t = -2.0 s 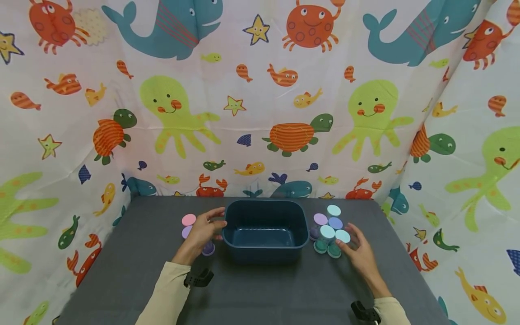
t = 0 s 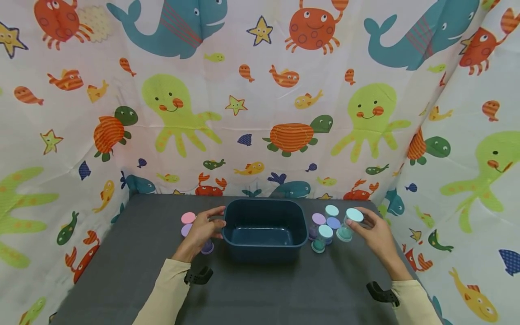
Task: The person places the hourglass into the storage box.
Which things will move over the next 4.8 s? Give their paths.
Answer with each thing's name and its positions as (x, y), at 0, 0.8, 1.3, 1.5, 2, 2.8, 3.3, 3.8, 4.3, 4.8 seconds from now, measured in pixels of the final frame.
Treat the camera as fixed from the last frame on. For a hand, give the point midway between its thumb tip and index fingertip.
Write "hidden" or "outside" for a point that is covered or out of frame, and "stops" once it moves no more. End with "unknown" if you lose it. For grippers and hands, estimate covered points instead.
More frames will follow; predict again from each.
mint green hourglass: (349, 225) (326, 200) (300, 198) (292, 197) (270, 199) (246, 211) (243, 214) (242, 220) (241, 223) (241, 227)
right hand: (351, 214) (328, 192) (303, 187) (294, 187) (273, 190) (247, 202) (242, 207) (242, 212) (241, 216) (242, 220)

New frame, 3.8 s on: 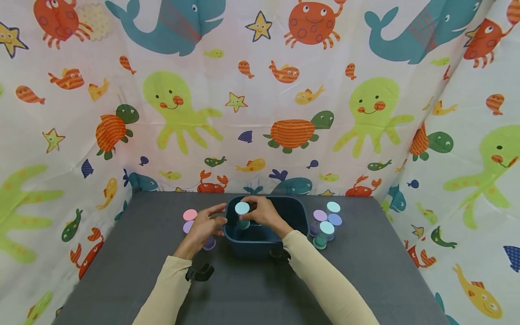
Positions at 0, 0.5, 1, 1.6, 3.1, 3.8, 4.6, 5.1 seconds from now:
right hand: (243, 209) (242, 213) (243, 217) (244, 215) (272, 195) (304, 194) (333, 196) (340, 207)

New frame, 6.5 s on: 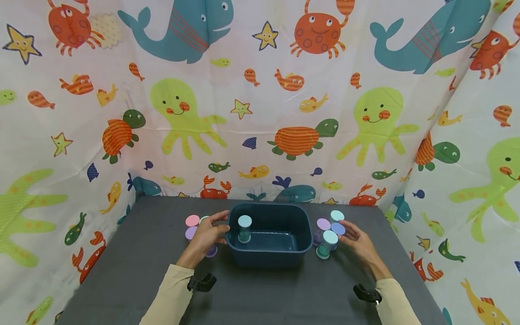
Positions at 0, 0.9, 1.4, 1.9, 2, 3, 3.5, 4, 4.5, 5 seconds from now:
periwinkle blue hourglass: (336, 233) (341, 240) (348, 235) (352, 226) (352, 223) (324, 209) (309, 206) (291, 207) (274, 212) (266, 216)
right hand: (339, 227) (346, 231) (353, 227) (357, 216) (357, 213) (329, 199) (314, 196) (296, 196) (278, 202) (268, 207)

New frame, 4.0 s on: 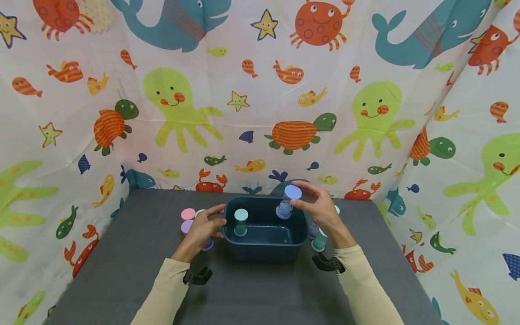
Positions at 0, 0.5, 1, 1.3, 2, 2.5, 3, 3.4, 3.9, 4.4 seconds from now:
periwinkle blue hourglass: (288, 202) (271, 208) (263, 211) (261, 213) (259, 220) (258, 223) stops
right hand: (293, 192) (275, 197) (264, 202) (261, 205) (260, 212) (259, 215) (258, 215) (258, 214) (265, 206) (285, 198)

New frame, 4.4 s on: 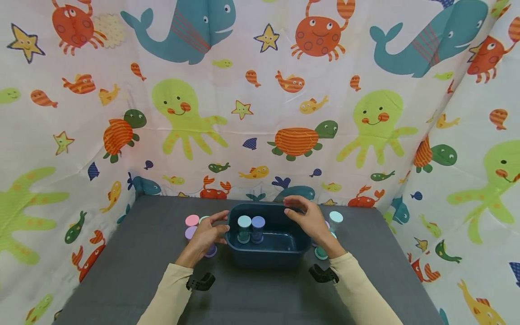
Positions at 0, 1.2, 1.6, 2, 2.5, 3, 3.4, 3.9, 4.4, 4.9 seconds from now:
mint green hourglass: (325, 246) (325, 246) (325, 246) (325, 246) (325, 245) (325, 244) (327, 246) (330, 238) (330, 226) (325, 221)
right hand: (287, 204) (333, 216) (333, 224) (333, 230) (328, 234) (328, 236) (329, 237) (333, 228) (333, 215) (329, 210)

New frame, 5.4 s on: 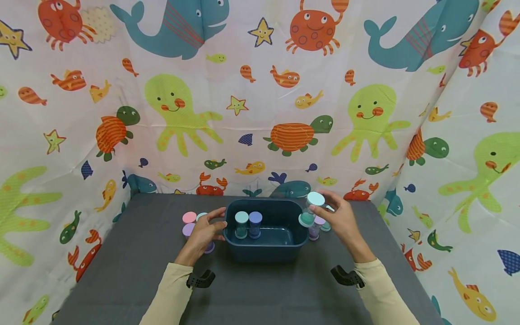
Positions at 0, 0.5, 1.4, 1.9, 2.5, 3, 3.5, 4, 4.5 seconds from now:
mint green hourglass: (311, 209) (295, 209) (274, 216) (271, 220) (270, 223) stops
right hand: (314, 199) (297, 198) (275, 208) (271, 212) (270, 215) (271, 217) (272, 218) (270, 218) (272, 210)

